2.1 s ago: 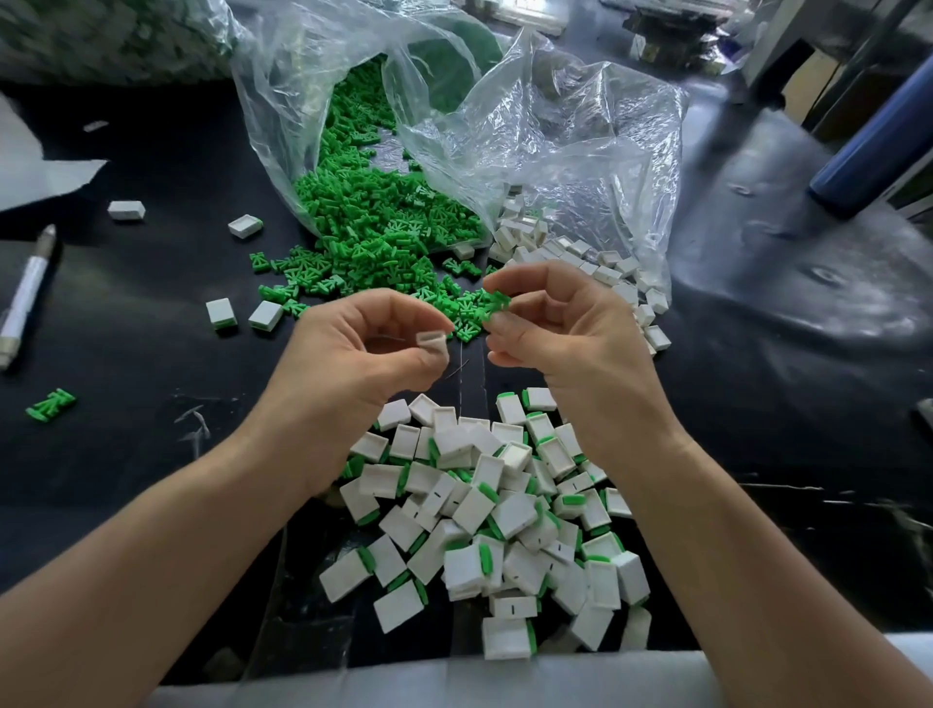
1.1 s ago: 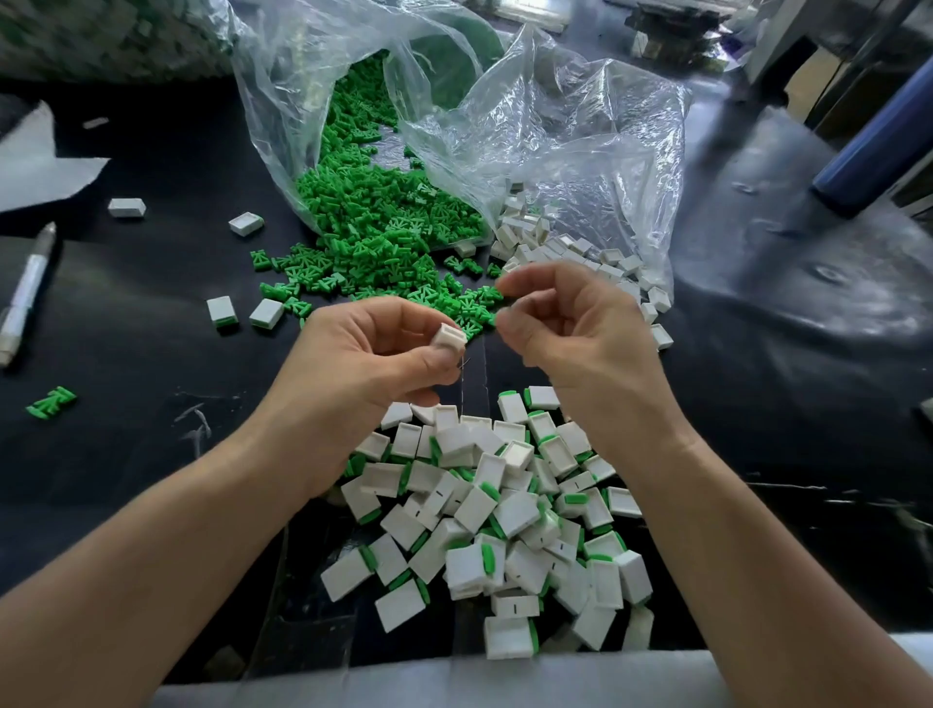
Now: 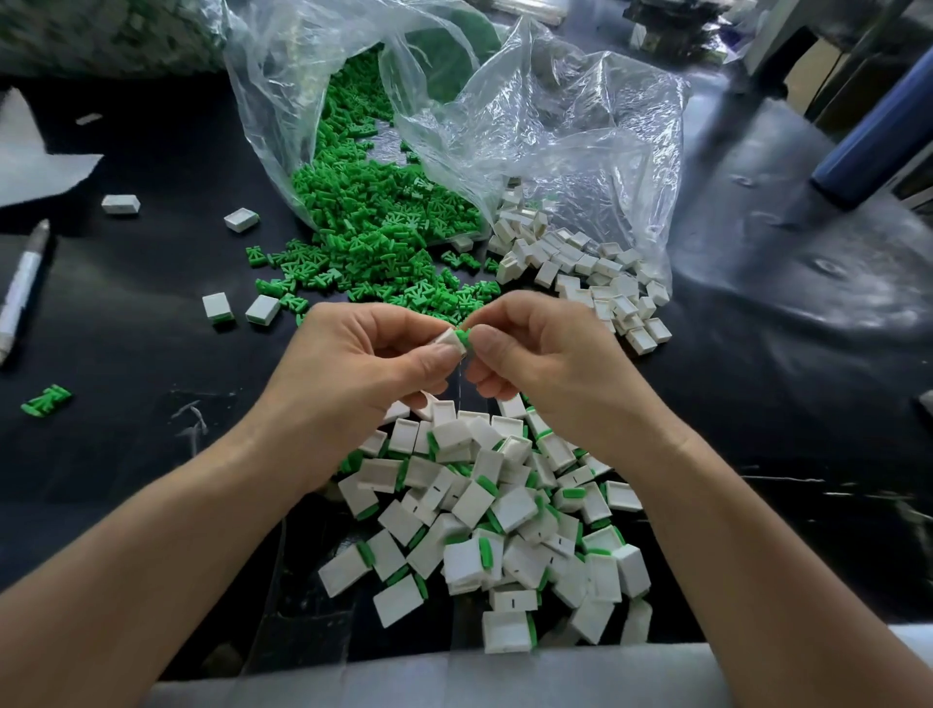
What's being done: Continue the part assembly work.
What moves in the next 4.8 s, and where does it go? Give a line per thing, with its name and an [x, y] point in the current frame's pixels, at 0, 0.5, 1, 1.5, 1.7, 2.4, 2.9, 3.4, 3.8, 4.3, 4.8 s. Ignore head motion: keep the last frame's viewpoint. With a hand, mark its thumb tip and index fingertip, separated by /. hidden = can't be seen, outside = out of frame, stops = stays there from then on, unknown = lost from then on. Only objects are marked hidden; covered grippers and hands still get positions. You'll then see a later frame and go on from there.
white plastic housing: [449, 342] [465, 369] [464, 353] [459, 339] [461, 337] [457, 359] [460, 358] [463, 358] [465, 357] [480, 401] hidden
green plastic clip: [462, 337] [472, 341] [484, 346] [479, 339] [474, 342] hidden hidden hidden [468, 339] [493, 405] hidden
left hand: [466, 349]/[473, 341] [483, 388]/[497, 372] [479, 373]/[490, 350] [473, 363]/[495, 343] [475, 350]/[491, 331] [459, 361]/[491, 365] [457, 355]/[497, 343] [455, 354]/[494, 337] [473, 363]/[497, 349] [509, 416]/[507, 367] [465, 350]/[493, 355]
right hand: [461, 333]/[457, 342] [463, 359]/[499, 396] [479, 302]/[478, 382] [483, 289]/[415, 385] [470, 298]/[427, 386] [454, 311]/[417, 382] [438, 314]/[395, 327] [440, 311]/[400, 327] [468, 282]/[457, 391] [548, 276]/[542, 284] [562, 296]/[563, 283]

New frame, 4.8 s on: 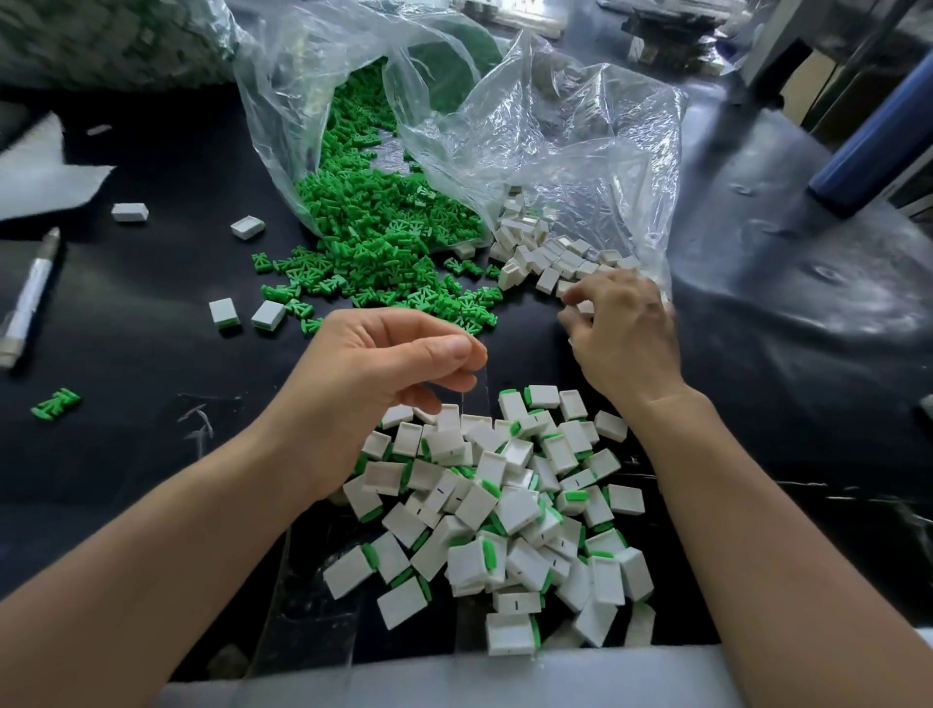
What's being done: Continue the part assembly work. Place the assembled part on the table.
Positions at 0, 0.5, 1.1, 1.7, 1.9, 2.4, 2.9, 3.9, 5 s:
white plastic housing: hidden [449, 343] [433, 335] [441, 339] [446, 345] [445, 355] [450, 347] [471, 345] [470, 337]
green plastic clip: hidden hidden [488, 327] [487, 320] [480, 325] [459, 350] [467, 347] [488, 340] [482, 338]
left hand: [469, 353]/[496, 358] [450, 330]/[462, 333] [442, 344]/[440, 323] [457, 352]/[459, 332] [462, 358]/[462, 336] [466, 363]/[465, 347] [462, 353]/[470, 356] [473, 358]/[487, 345] [479, 340]/[488, 340]
right hand: [563, 302]/[564, 289] [422, 367]/[437, 322] [492, 331]/[486, 318] [489, 309]/[487, 300] [479, 317]/[478, 308] [457, 351]/[454, 350] [462, 334]/[474, 370] [515, 279]/[465, 356] [479, 290]/[425, 384]

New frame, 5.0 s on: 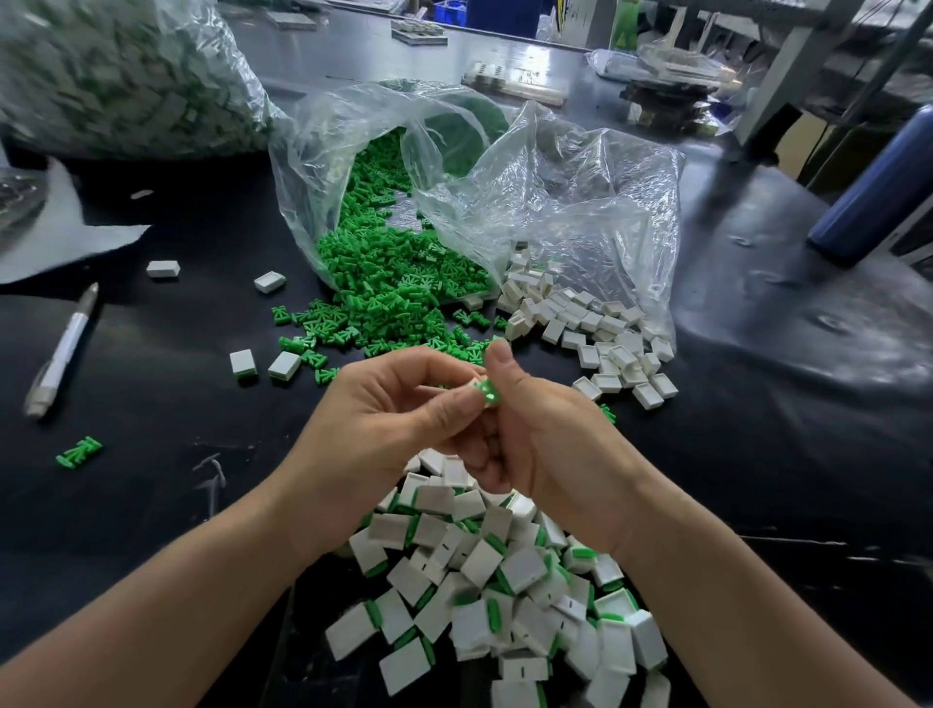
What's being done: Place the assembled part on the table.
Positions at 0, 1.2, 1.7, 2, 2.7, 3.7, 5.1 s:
white plastic housing: [475, 390] hidden [468, 416] [454, 395] [489, 452] stops
green plastic clip: [487, 391] hidden hidden [463, 378] [478, 460] stops
left hand: [483, 395]/[493, 393] [470, 416]/[503, 422] [469, 413]/[493, 420] [473, 407]/[481, 387] [439, 343]/[471, 389] [462, 403]/[470, 385] [470, 410]/[474, 401]
right hand: [483, 348]/[431, 436] [454, 369]/[425, 424] [465, 364]/[434, 444] [501, 334]/[467, 422] [579, 351]/[586, 347] [490, 373]/[475, 342] [475, 382]/[464, 377]

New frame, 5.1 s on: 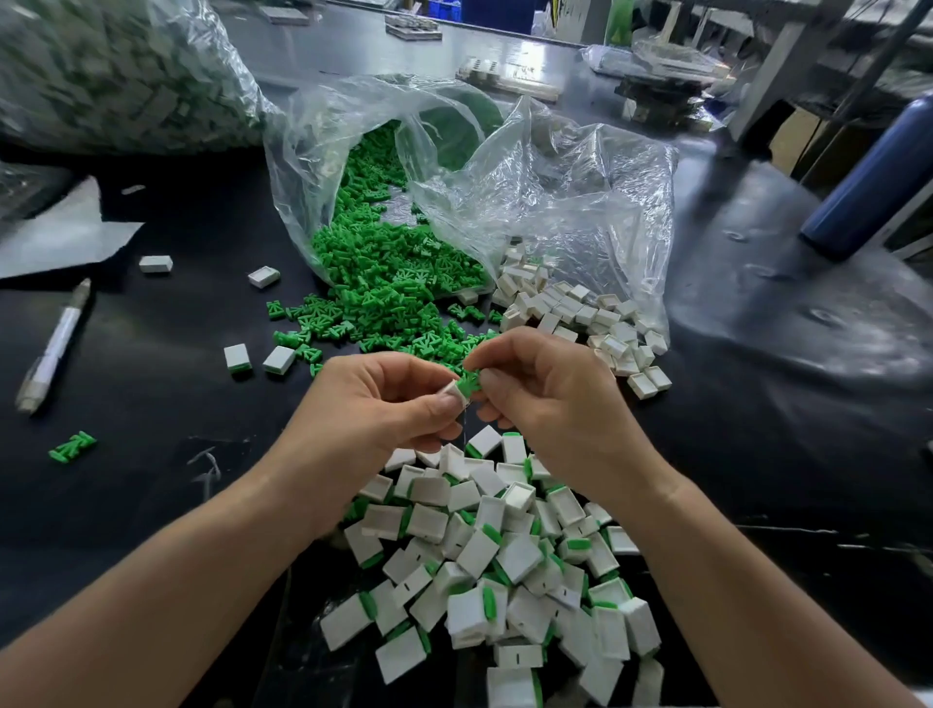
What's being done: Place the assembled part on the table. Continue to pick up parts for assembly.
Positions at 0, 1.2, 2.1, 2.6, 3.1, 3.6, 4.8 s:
white plastic housing: [453, 394] [450, 390] [454, 375] [465, 382] [465, 388] [465, 393] [460, 384]
left hand: [465, 402]/[469, 392] [466, 404]/[473, 411] [469, 397]/[481, 394] [480, 402]/[497, 380] [480, 393]/[489, 381] [477, 406]/[497, 394] [467, 394]/[491, 397]
right hand: [469, 374]/[458, 368] [466, 380]/[477, 415] [491, 332]/[475, 404] [483, 336]/[435, 427] [470, 359]/[439, 428] [474, 340]/[383, 386] [468, 353]/[400, 439]

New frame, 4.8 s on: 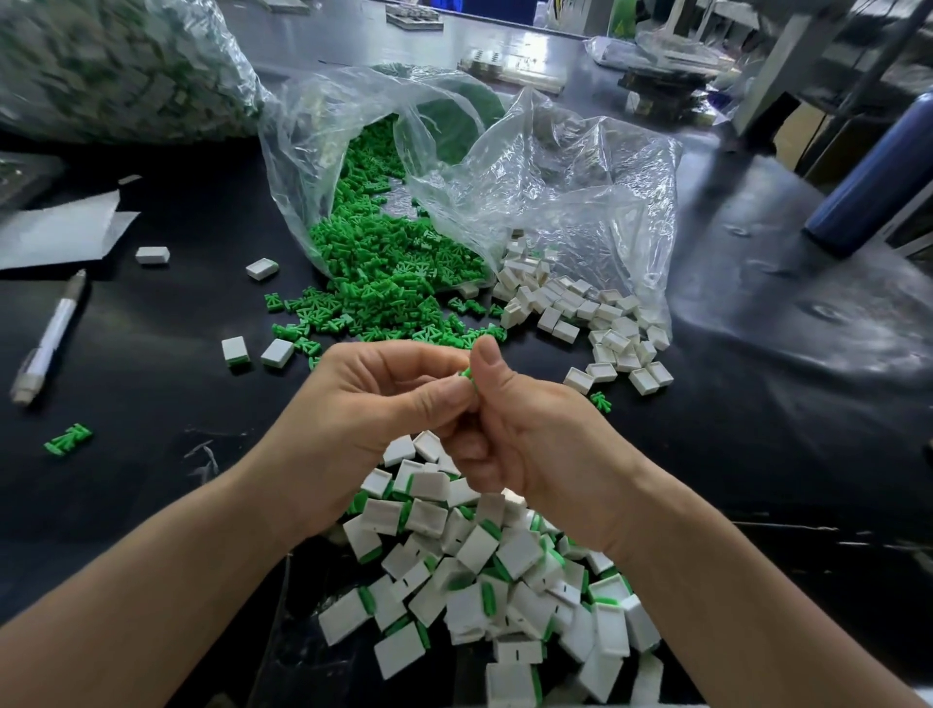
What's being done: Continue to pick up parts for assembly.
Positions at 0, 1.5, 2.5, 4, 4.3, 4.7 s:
white plastic housing: [461, 378] [470, 404] hidden [463, 390] [467, 410] [467, 411]
green plastic clip: [466, 374] hidden hidden [468, 378] [471, 398] [470, 399]
left hand: [468, 389]/[492, 391] [470, 395]/[513, 389] [464, 401]/[501, 395] [477, 415]/[462, 375] [488, 432]/[469, 374] [479, 427]/[472, 406]
right hand: [470, 347]/[400, 433] [467, 351]/[423, 423] [444, 361]/[404, 384] [473, 356]/[471, 385] [458, 386]/[459, 399] [460, 381]/[464, 402]

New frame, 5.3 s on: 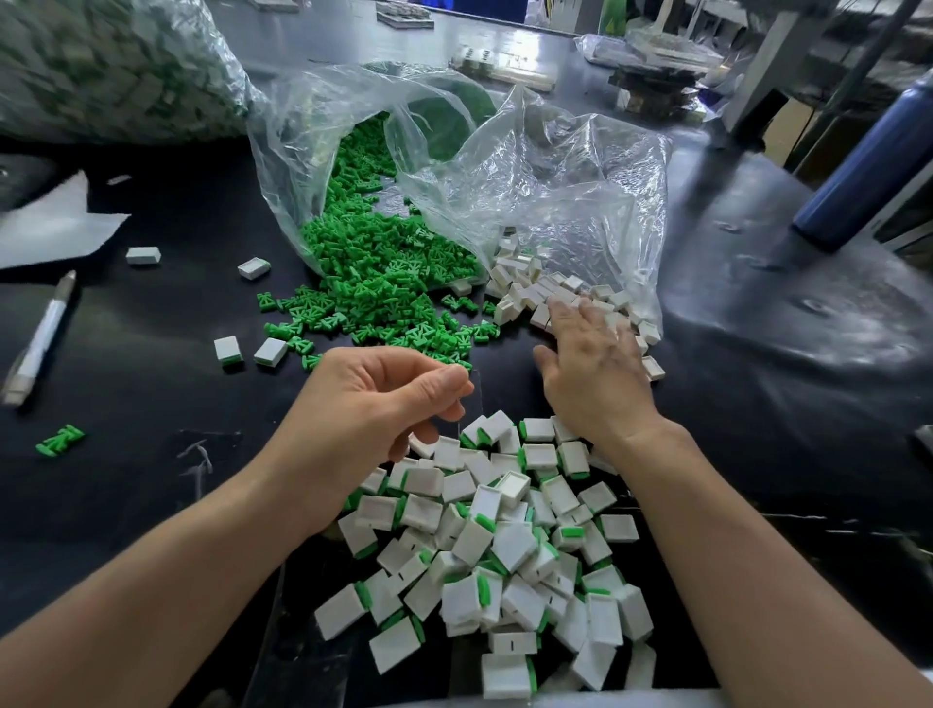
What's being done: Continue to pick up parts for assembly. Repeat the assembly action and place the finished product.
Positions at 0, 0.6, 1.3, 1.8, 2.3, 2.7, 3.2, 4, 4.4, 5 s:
white plastic housing: [510, 349] [464, 371] [432, 372] [435, 376] [433, 374] [441, 381] [436, 391] [448, 381] [452, 389] [450, 423]
green plastic clip: hidden hidden [459, 376] [483, 390] [468, 365] [459, 374] [453, 389] [461, 377] [461, 385] hidden
left hand: [470, 378]/[482, 397] [451, 390]/[454, 333] [427, 378]/[446, 358] [450, 387]/[448, 370] [456, 383]/[458, 366] [466, 392]/[471, 371] [461, 401]/[464, 382] [461, 390]/[466, 376] [461, 393]/[468, 401] [456, 430]/[442, 456]
right hand: [539, 342]/[552, 290] [454, 367]/[467, 345] [457, 373]/[444, 359] [462, 392]/[474, 379] [465, 362]/[460, 355] [462, 366]/[447, 357] [456, 381]/[444, 374] [459, 364]/[460, 404] [461, 374]/[476, 410] [462, 414]/[474, 429]

